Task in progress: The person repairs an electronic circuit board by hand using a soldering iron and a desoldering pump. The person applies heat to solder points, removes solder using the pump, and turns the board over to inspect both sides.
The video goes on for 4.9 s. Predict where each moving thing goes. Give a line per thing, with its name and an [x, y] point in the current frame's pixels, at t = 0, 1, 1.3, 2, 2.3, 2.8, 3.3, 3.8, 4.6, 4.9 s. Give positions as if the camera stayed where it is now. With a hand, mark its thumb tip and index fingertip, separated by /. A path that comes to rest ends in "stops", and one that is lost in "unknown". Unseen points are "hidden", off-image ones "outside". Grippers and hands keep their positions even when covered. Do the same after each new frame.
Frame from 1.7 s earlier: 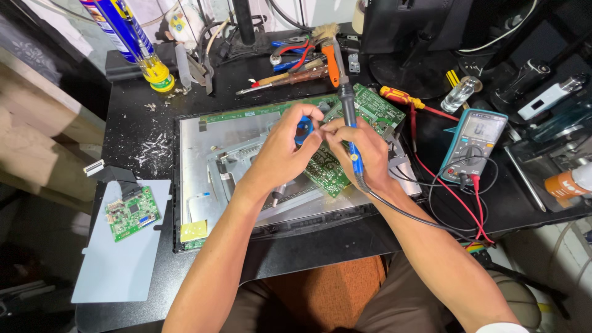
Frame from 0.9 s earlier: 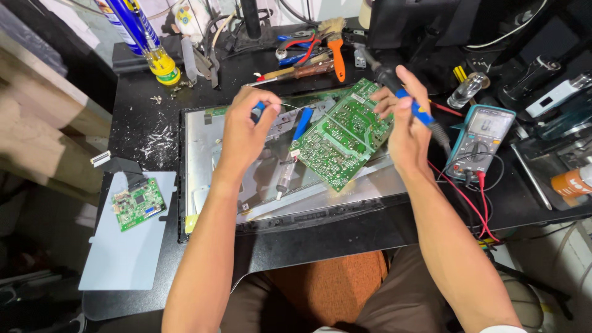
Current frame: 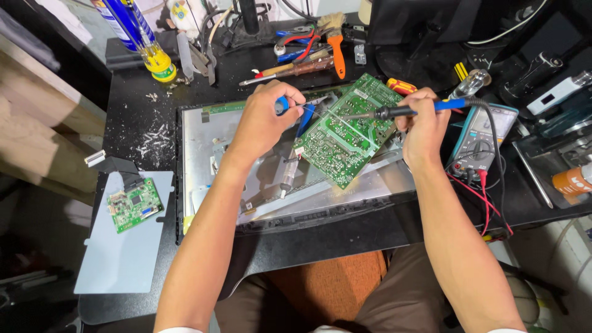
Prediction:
blue spool of solder wire: [280, 106] [291, 110] [291, 112] [294, 114] stops
left hand: [302, 113]/[301, 101] [309, 115]/[309, 104] [309, 116]/[310, 106] [309, 119]/[310, 107] stops

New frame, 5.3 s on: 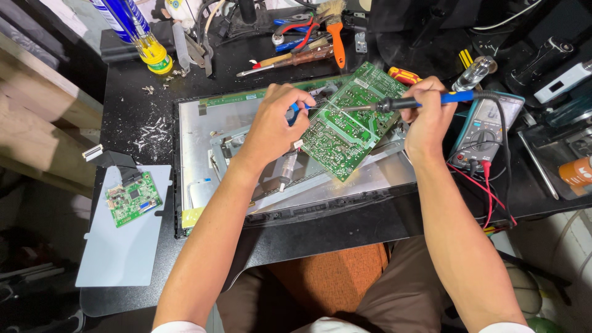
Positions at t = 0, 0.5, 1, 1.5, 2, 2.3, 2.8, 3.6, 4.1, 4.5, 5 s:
blue-handled soldering iron: [414, 103] [408, 92] [422, 76] [406, 69] [395, 61] [391, 64] [386, 67] [383, 66] [382, 65] [384, 65] [387, 65]
right hand: [421, 91]/[417, 98] [412, 83]/[409, 86] [430, 70]/[418, 65] [409, 65]/[423, 39] [399, 57]/[435, 27] [394, 61]/[440, 25] [389, 60]/[433, 25] [385, 60]/[431, 27] [385, 61]/[430, 26] [388, 62]/[432, 26] [390, 60]/[435, 27]

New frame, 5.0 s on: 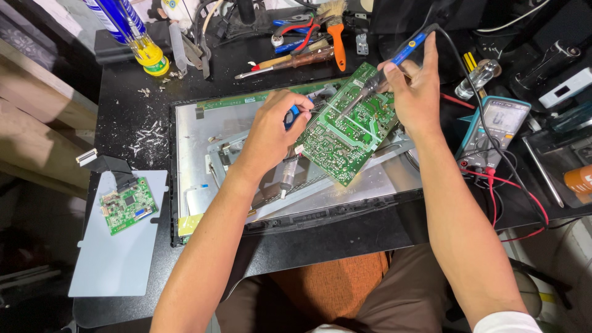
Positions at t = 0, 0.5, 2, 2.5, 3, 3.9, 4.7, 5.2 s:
blue-handled soldering iron: [387, 70] [386, 72] [402, 72] [402, 74] [403, 72] [396, 82] [403, 92] [407, 90]
blue spool of solder wire: [291, 115] [292, 116] [258, 120] [237, 111] stops
blue and silver desoldering pump: [294, 153] [294, 153] [294, 153] [294, 153] [294, 153] [264, 122] [266, 81] [192, 105]
left hand: [309, 116]/[307, 107] [310, 117]/[307, 107] [271, 128]/[263, 111] [281, 132]/[280, 127] [270, 137]/[277, 137] [274, 123]/[268, 124] [226, 64]/[256, 55] [156, 85]/[192, 95]
right hand: [389, 66]/[434, 33] [388, 68]/[433, 35] [404, 69]/[455, 49] [402, 73]/[456, 52] [405, 76]/[458, 52] [400, 75]/[450, 52] [404, 79]/[427, 79] [408, 81]/[431, 79]

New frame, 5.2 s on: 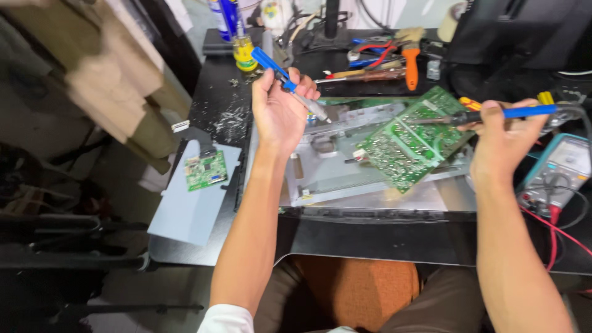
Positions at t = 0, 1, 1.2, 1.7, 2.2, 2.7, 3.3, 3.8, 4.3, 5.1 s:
blue-handled soldering iron: [483, 116] [494, 110] [496, 111] [477, 121] [472, 124] [472, 125] [472, 126] [495, 121] [494, 112] [484, 106]
blue and silver desoldering pump: [292, 89] [202, 92] [214, 82] [326, 85] [353, 101] [351, 102] [352, 104] [344, 101] [317, 105] [348, 143]
left hand: [266, 68]/[291, 82] [188, 82]/[202, 85] [201, 77]/[213, 77] [316, 75]/[305, 67] [350, 95]/[339, 85] [349, 96]/[337, 83] [352, 98]/[339, 87] [340, 95]/[327, 84] [331, 84]/[331, 87] [371, 157]/[370, 140]
right hand: [487, 107]/[512, 109] [502, 107]/[492, 107] [490, 107]/[505, 107] [481, 109]/[505, 114] [476, 111]/[502, 118] [476, 111]/[503, 117] [477, 112]/[504, 118] [505, 109]/[519, 116] [470, 109]/[490, 100] [440, 124]/[476, 96]

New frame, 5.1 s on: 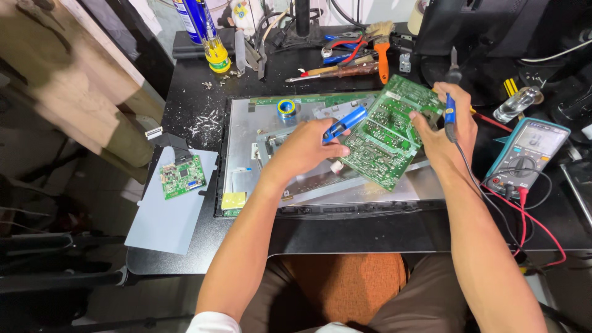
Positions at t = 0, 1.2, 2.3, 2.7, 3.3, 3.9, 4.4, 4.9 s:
blue-handled soldering iron: [451, 95] [406, 92] [414, 100] [402, 85] [382, 71] [387, 76] [390, 83] [388, 86]
blue and silver desoldering pump: [324, 140] [315, 120] [320, 130] [313, 122] [303, 121] stops
large green circuit board: [390, 132] [380, 141] [367, 146] [362, 127] [351, 115] stops
left hand: [347, 152]/[345, 136] [331, 120]/[327, 101] [347, 137]/[333, 132] [339, 126]/[332, 104] [324, 118]/[319, 104] [324, 126]/[317, 111] [334, 131]/[323, 110] [331, 127]/[321, 101]
right hand: [411, 115]/[443, 86] [386, 115]/[394, 87] [387, 121]/[403, 93] [376, 105]/[390, 75] [355, 104]/[374, 67] [356, 119]/[380, 74] [360, 120]/[379, 82] [361, 118]/[378, 81]

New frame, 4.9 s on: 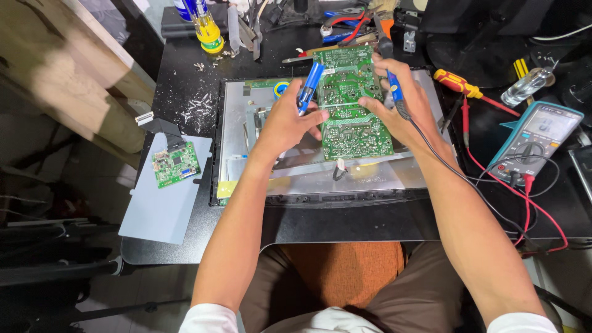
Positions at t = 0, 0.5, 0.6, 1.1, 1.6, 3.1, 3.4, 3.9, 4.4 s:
blue-handled soldering iron: [389, 68] [381, 74] [379, 75] [379, 78] [397, 69] [452, 45] [424, 57] [392, 69] [386, 74]
blue and silver desoldering pump: [300, 112] [298, 120] [298, 121] [294, 117] [293, 114] [304, 129] [300, 129] stops
large green circuit board: [352, 104] [351, 103] [350, 103] [346, 104] [351, 94] [377, 64] [359, 75] [351, 96] [352, 103]
left hand: [328, 114]/[317, 86] [327, 133]/[321, 92] [328, 133]/[320, 87] [323, 133]/[314, 85] [329, 124]/[317, 76] [329, 146]/[336, 109] [323, 143]/[323, 90] [317, 150]/[309, 129] [320, 153]/[312, 129]
right hand: [359, 104]/[378, 63] [361, 102]/[369, 72] [361, 103]/[368, 74] [355, 106]/[369, 74] [366, 100]/[385, 63] [409, 73]/[447, 43] [386, 88]/[408, 48] [368, 103]/[385, 71] [370, 101]/[378, 76]

